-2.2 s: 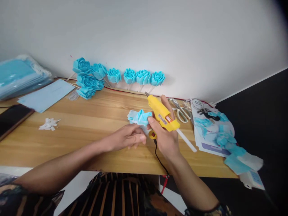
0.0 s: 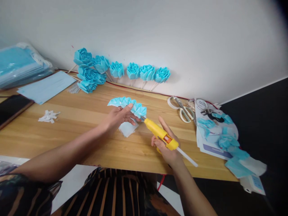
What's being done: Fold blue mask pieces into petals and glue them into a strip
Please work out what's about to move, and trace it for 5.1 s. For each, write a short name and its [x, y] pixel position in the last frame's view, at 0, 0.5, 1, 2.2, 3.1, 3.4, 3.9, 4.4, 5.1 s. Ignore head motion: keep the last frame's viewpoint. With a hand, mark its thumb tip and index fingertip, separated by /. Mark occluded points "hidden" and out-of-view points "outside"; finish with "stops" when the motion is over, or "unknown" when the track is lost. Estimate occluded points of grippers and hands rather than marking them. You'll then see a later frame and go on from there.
yellow hot glue gun: [161, 134] [165, 133] [165, 133] hidden [183, 140] stops
folded blue petal: hidden [153, 130] [153, 130] [155, 129] [146, 115] [146, 114] [145, 114] [143, 115] [143, 116]
left hand: [137, 103]/[139, 115] [137, 104]/[139, 116] [137, 104]/[140, 114] [139, 107]/[137, 115] [137, 103]/[138, 110] [137, 105]/[139, 110] [141, 111]/[140, 113] [143, 115]/[139, 117] [144, 116]/[139, 116]
right hand: [152, 138]/[159, 116] [155, 137]/[161, 116] [157, 136]/[161, 116] [162, 126]/[158, 127] [151, 109]/[153, 104] [151, 111]/[153, 106] [150, 111]/[152, 106] [148, 111]/[150, 106] [142, 117]/[145, 103]

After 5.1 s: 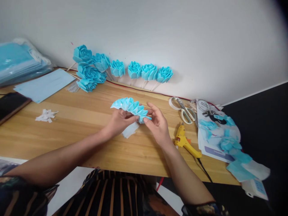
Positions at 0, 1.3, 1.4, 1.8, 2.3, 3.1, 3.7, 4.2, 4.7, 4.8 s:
left hand: [146, 118]/[140, 117] [141, 121]/[142, 117] [141, 121]/[142, 118] [140, 118]/[141, 107] [142, 121]/[144, 108] [140, 120]/[141, 112] [141, 120]/[142, 110] [142, 119]/[143, 110] [141, 118]/[141, 110] [141, 119]/[141, 114]

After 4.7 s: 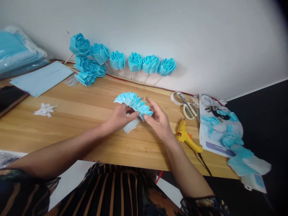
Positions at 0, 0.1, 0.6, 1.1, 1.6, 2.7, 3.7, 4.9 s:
left hand: [142, 113]/[142, 105] [142, 113]/[142, 108] [141, 114]/[142, 105] [142, 115]/[144, 102] [144, 115]/[144, 104] [145, 114]/[144, 99] [145, 114]/[143, 103] [131, 92]/[134, 97]
right hand: [143, 114]/[145, 98] [143, 115]/[145, 98] [146, 113]/[145, 100] [148, 111]/[147, 99] [143, 115]/[145, 98] [155, 108]/[149, 96] [146, 111]/[152, 93] [150, 110]/[153, 97]

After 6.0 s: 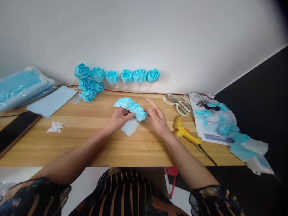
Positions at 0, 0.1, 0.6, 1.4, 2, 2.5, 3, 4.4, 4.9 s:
strip of blue petals: [131, 106] [130, 105] [131, 106] [126, 103] [130, 105] [132, 109] [131, 107] [134, 108] [127, 101]
left hand: [138, 115]/[132, 118] [138, 114]/[132, 119] [141, 114]/[138, 109] [132, 107]/[130, 113] [137, 111]/[133, 116] [141, 117]/[137, 103] [140, 114]/[136, 100] [142, 116]/[138, 105] [135, 108]/[130, 104]
right hand: [148, 109]/[145, 98] [143, 113]/[144, 98] [141, 116]/[142, 100] [142, 113]/[146, 98] [144, 112]/[144, 99] [141, 116]/[141, 102] [149, 107]/[144, 100] [140, 117]/[142, 101] [148, 107]/[146, 100]

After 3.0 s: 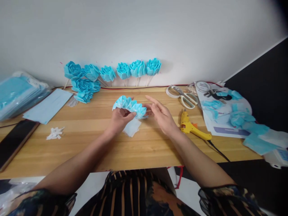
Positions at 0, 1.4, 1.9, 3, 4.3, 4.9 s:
strip of blue petals: [130, 106] [134, 106] [125, 99] [104, 100] stops
left hand: [140, 113]/[135, 98] [142, 116]/[138, 102] [134, 107]/[129, 103] [115, 172]/[119, 140] [97, 162]/[102, 165] [126, 106]/[128, 108]
right hand: [149, 105]/[144, 97] [141, 116]/[141, 98] [148, 104]/[146, 96] [148, 104]/[145, 101] [146, 110]/[142, 103] [133, 114]/[128, 112]

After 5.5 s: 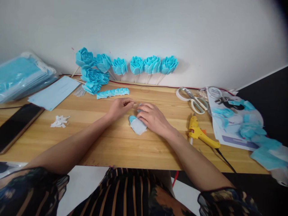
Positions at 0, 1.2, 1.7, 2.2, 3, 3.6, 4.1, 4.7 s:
white and blue mask square: [139, 126] [140, 128] [139, 129] [165, 104] [159, 103] [163, 101] [167, 100] [168, 100]
white and blue mask square: hidden hidden hidden [137, 126] [135, 111] [130, 120] [130, 120] [139, 120]
left hand: [134, 103]/[136, 105] [132, 119]/[132, 120] [132, 118]/[131, 120] unknown
right hand: [138, 117]/[136, 119] [140, 119]/[138, 120] [137, 120]/[138, 122] [166, 101]/[164, 101] [163, 99]/[164, 90] [169, 96]/[169, 88] [173, 94]/[172, 87] [173, 93]/[172, 88]

